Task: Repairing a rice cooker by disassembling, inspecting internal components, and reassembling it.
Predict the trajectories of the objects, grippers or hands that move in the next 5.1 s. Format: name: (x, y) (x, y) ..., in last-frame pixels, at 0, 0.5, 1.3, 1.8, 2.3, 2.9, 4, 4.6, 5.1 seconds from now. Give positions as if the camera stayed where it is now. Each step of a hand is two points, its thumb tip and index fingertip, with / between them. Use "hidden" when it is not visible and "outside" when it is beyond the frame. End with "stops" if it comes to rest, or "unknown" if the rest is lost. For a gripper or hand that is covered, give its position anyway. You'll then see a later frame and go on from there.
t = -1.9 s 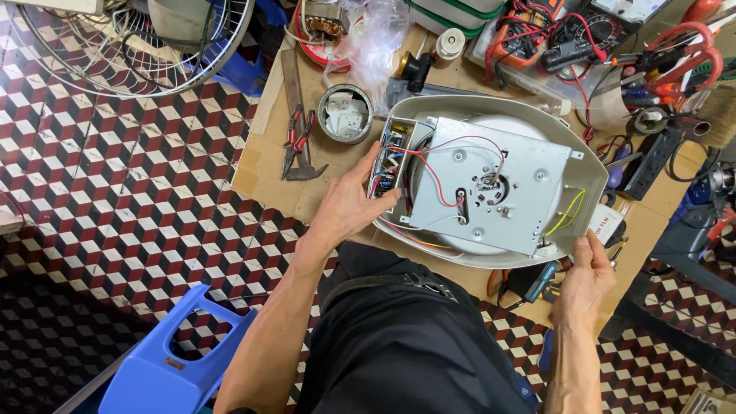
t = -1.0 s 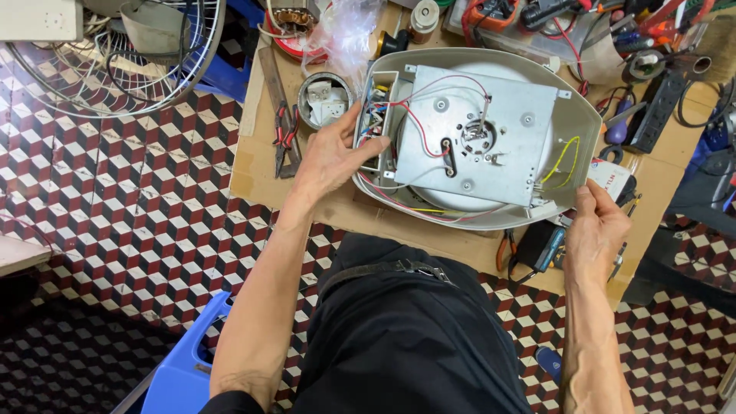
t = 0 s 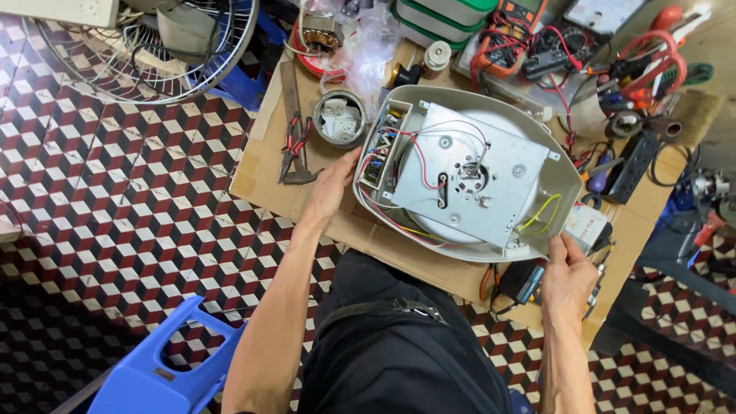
white Toshiba rice cooker: (466, 175) (464, 178) (452, 165) (462, 160) (476, 164) (474, 169) (472, 163) (472, 152) (469, 148)
left hand: (345, 156)/(362, 146) (361, 170)/(363, 155) (361, 172)/(359, 158) (363, 169)/(362, 156) (363, 161)/(364, 147) (371, 143)/(372, 144) (399, 150)/(381, 140) (399, 156)/(378, 122) (382, 150)/(372, 140)
right hand: (556, 239)/(554, 230) (571, 217)/(586, 206) (405, 131)/(397, 104) (410, 127)/(403, 100) (410, 125)/(408, 98) (411, 130)/(408, 104) (474, 151)/(493, 117) (471, 133)/(489, 105) (459, 120)/(469, 99)

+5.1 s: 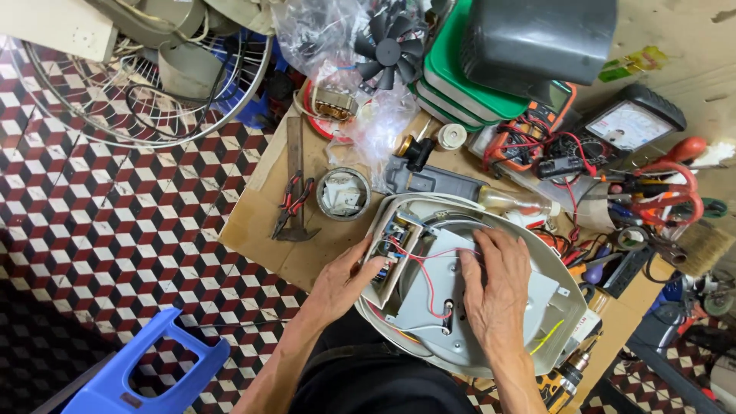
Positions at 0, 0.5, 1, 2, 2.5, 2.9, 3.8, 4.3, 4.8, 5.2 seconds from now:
white Toshiba rice cooker: (469, 282) (448, 286) (451, 288) (467, 286) (448, 288) (459, 313) (465, 336) (466, 339) (474, 338) (476, 333)
left hand: (378, 261)/(367, 234) (374, 285)/(378, 256) (362, 287)/(372, 276) (351, 299)/(356, 284) (389, 298)/(358, 254) (410, 302)/(381, 249) (414, 320)/(373, 263) (437, 362)/(406, 290) (433, 319)/(405, 257) (436, 317)/(407, 255)
right hand: (464, 256)/(477, 233) (489, 257)/(491, 241) (485, 255)/(487, 237) (566, 308)/(545, 291) (542, 302)/(510, 280) (571, 324)/(530, 292) (506, 362)/(548, 298) (509, 371)/(536, 320) (512, 370)/(555, 317) (511, 370)/(558, 318)

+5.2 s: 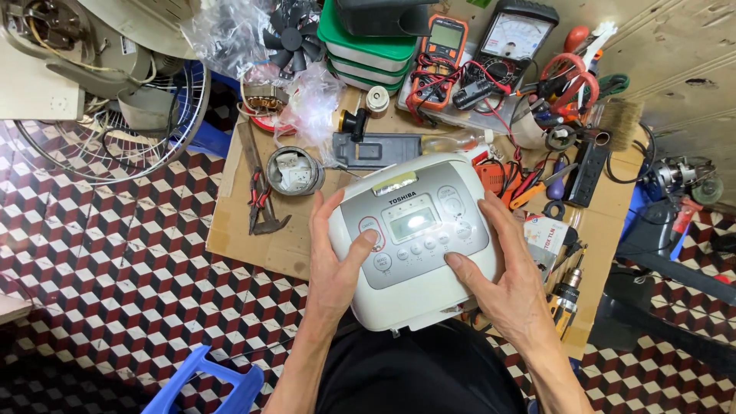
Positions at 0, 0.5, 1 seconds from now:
left hand: (369, 234)/(338, 193) (376, 222)/(347, 185) (377, 221)/(346, 188)
right hand: (449, 261)/(481, 203) (450, 258)/(469, 208) (448, 258)/(444, 218)

